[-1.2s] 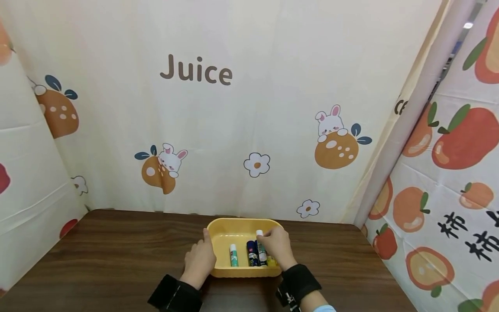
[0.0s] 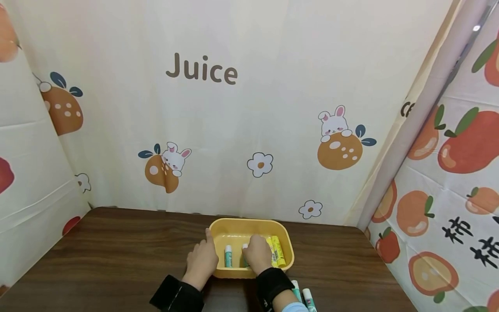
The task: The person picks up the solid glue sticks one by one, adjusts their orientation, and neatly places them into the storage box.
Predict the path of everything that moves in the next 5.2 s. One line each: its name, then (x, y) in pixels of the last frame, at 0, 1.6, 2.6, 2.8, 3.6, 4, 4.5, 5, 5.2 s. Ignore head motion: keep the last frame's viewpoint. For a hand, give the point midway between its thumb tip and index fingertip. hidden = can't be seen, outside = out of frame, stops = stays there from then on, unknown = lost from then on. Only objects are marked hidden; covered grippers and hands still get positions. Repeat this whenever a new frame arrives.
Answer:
green glue stick with white cap: (246, 255) (222, 256) stops
green glue stick with white cap: (310, 301) (309, 302) (264, 250) (253, 253) (239, 257) stops
green glue stick with white cap: (297, 292) (297, 292) (297, 292) (297, 292) (297, 292) (297, 299) (299, 298) (287, 264) (272, 257)
right hand: (248, 253) (310, 308) (262, 247) (251, 254) (277, 253) (298, 290) (298, 297) (286, 262) (270, 254)

